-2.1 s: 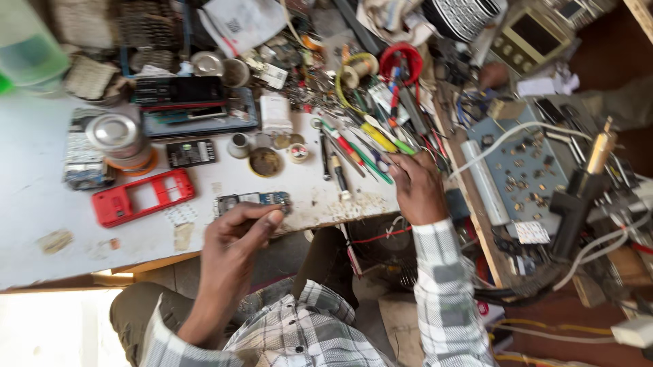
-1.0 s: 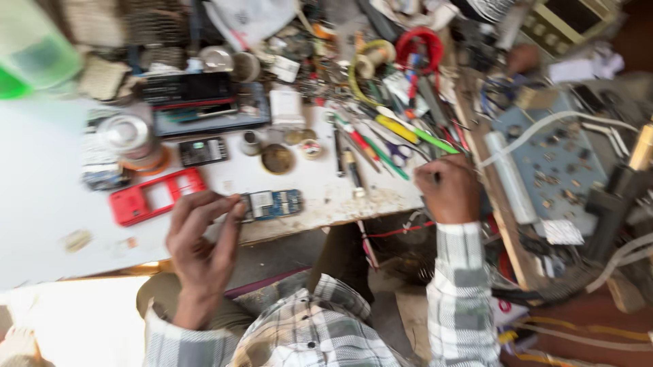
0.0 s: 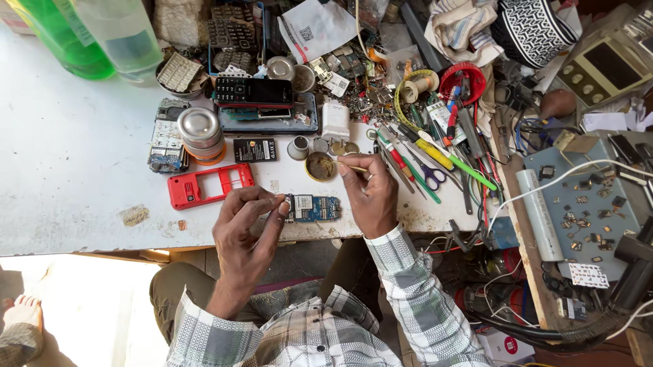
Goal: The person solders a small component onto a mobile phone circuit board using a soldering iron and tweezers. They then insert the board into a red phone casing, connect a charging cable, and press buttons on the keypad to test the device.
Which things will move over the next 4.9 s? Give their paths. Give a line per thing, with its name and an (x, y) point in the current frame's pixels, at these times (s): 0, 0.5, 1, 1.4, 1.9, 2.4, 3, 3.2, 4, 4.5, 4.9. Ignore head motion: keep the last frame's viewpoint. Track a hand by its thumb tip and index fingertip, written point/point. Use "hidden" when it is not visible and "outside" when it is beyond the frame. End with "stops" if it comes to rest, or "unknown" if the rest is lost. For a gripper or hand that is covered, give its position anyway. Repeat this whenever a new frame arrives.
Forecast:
thin wooden stick: (354, 168) (341, 168) (350, 159) (381, 197) (391, 200) (393, 198) (395, 200) (395, 200) (393, 201) (446, 196) (434, 209)
tiny electronic component: hidden hidden hidden (352, 204) (369, 210) (374, 210) (379, 214) (380, 214) (379, 217) hidden hidden
left hand: (284, 205)/(280, 199) (278, 205)/(277, 200) (280, 204)/(278, 198) (327, 208)/(335, 199) (348, 211)/(357, 204) (351, 212)/(361, 206) (359, 218)/(367, 212) (360, 220)/(368, 213) (359, 223)/(367, 217) (353, 231)/(359, 223) (342, 252)/(342, 247)
right hand: (343, 168)/(348, 163) (327, 168)/(331, 163) (340, 162)/(345, 156) (392, 206)/(389, 198) (400, 207)/(395, 201) (404, 205)/(399, 202) (412, 211)/(405, 207) (412, 210)/(407, 206) (411, 212)/(406, 210) (478, 213)/(476, 209) (445, 218)/(449, 212)

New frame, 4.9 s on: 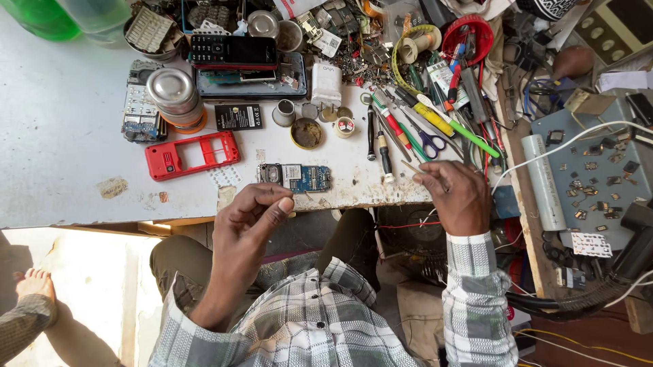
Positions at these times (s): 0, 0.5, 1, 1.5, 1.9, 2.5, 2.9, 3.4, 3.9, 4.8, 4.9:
blue phone circuit board: (294, 177) (294, 177) (353, 184) (332, 176) (332, 182) (340, 183) (341, 182) (337, 191) (361, 184) (361, 203) (365, 202)
left hand: (287, 206)/(290, 201) (300, 224)/(298, 222) (316, 221)/(318, 214) (294, 217)/(296, 211) (304, 224)/(309, 221) (314, 214)/(320, 212) (313, 216)/(318, 213) (305, 222)/(310, 219) (334, 247)/(336, 241) (333, 262)/(335, 254) (335, 265)/(337, 257)
right hand: (419, 175)/(425, 168) (331, 202)/(341, 156) (337, 213)/(370, 190) (340, 191)/(336, 167) (338, 195)/(332, 171) (346, 199)/(340, 171) (347, 202)/(339, 170) (336, 207)/(330, 176) (348, 198)/(364, 166) (350, 216)/(364, 182) (355, 217)/(369, 183)

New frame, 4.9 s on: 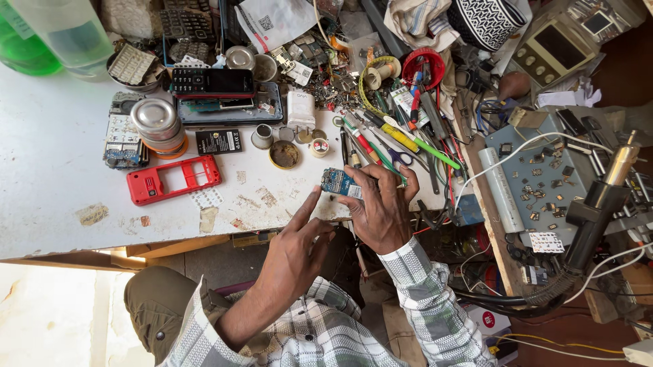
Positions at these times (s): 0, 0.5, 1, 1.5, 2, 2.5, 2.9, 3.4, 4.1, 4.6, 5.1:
blue phone circuit board: (348, 185) (354, 192) (346, 205) (340, 195) (354, 187) (361, 192) stops
dark metal clamp clip: (426, 214) (426, 214) (426, 214) (426, 214) (426, 214) (426, 214) (408, 231) (364, 219) (363, 206) hidden hidden
left hand: (325, 240)/(327, 232) (328, 234)/(329, 228) (323, 232)/(327, 229) (325, 218)/(328, 216) (333, 209)/(336, 207) (352, 209)/(352, 206) (359, 218)/(359, 212) (370, 215)/(373, 209) (344, 208)/(346, 206) (353, 218)/(356, 215) (351, 228)/(357, 217)
right hand: (340, 197)/(350, 167) (347, 206)/(358, 175) (344, 219)/(344, 189) (339, 208)/(357, 164) (357, 194)/(370, 155) (452, 211)/(417, 213) (429, 223)/(413, 226) (388, 216)/(376, 222) (371, 219)/(377, 201) (368, 208)/(373, 184) (367, 209)/(364, 189)

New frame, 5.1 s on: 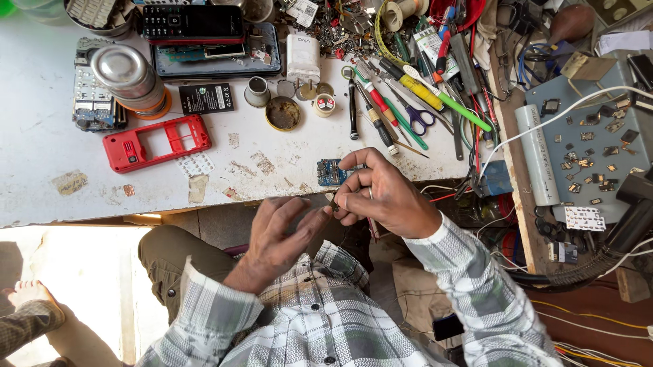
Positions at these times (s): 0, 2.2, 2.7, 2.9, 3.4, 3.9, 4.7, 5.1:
yellow soldering iron: hidden outside outside outside outside (481, 202) (446, 132) (433, 135)
right hand: (342, 200)/(342, 169) outside outside outside outside (449, 199)/(482, 187) (416, 139)/(436, 115) (404, 143)/(422, 119)

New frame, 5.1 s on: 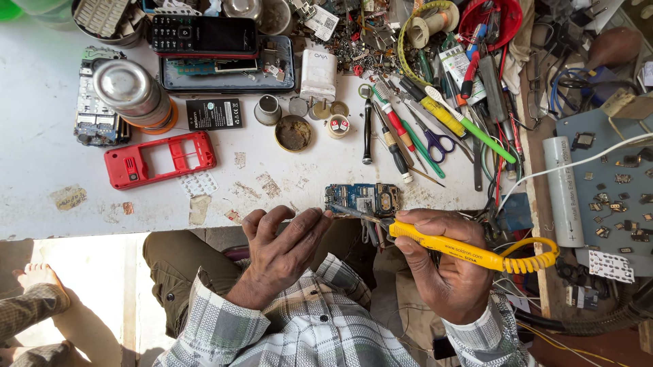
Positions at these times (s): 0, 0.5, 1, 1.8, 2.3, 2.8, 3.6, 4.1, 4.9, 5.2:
yellow soldering iron: (439, 243) (438, 244) (438, 243) (435, 240) (429, 237) (438, 232) (452, 230) (476, 219) (491, 218) (487, 216)
left hand: (325, 228)/(330, 213) (327, 229)/(329, 217) (326, 231)/(327, 217) (325, 229)/(327, 215) (322, 229)/(324, 214) (320, 226)/(321, 211) (322, 225)/(322, 207) (340, 218)/(329, 203) (358, 216)/(352, 200) (356, 216)/(351, 201)
right hand: (403, 242)/(427, 224) (404, 242)/(424, 224) (405, 241)/(427, 223) (401, 240)/(420, 221) (395, 235)/(414, 215) (402, 229)/(424, 211) (417, 227)/(443, 210) (442, 217)/(469, 200) (455, 217)/(479, 198) (451, 217)/(476, 198)

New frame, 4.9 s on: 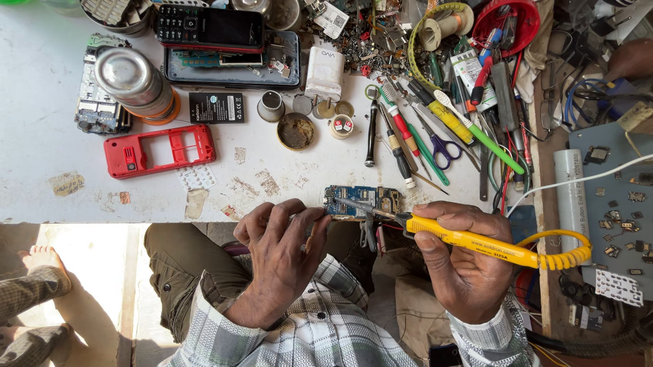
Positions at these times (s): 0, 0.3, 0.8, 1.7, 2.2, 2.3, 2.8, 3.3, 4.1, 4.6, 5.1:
yellow soldering iron: (461, 240) (457, 237) (433, 226) (417, 216) (418, 223) (419, 223) (452, 233) (431, 240) (423, 256) (470, 267) (445, 267)
left hand: (326, 225)/(319, 209) (324, 226)/(318, 209) (316, 221)/(313, 204) (312, 222)/(309, 204) (310, 227)/(307, 209) (310, 226)/(307, 210) (313, 227)/(309, 209) (312, 230)/(310, 212) (313, 236)/(311, 217) stops
right hand: (424, 235)/(449, 216) (420, 234)/(446, 216) (400, 226)/(420, 206) (386, 221)/(399, 203) (383, 228)/(397, 207) (388, 228)/(403, 207) (417, 232)/(441, 215) (397, 241)/(417, 224) (387, 253)/(409, 235) (430, 254)/(466, 241) (410, 258)/(438, 243)

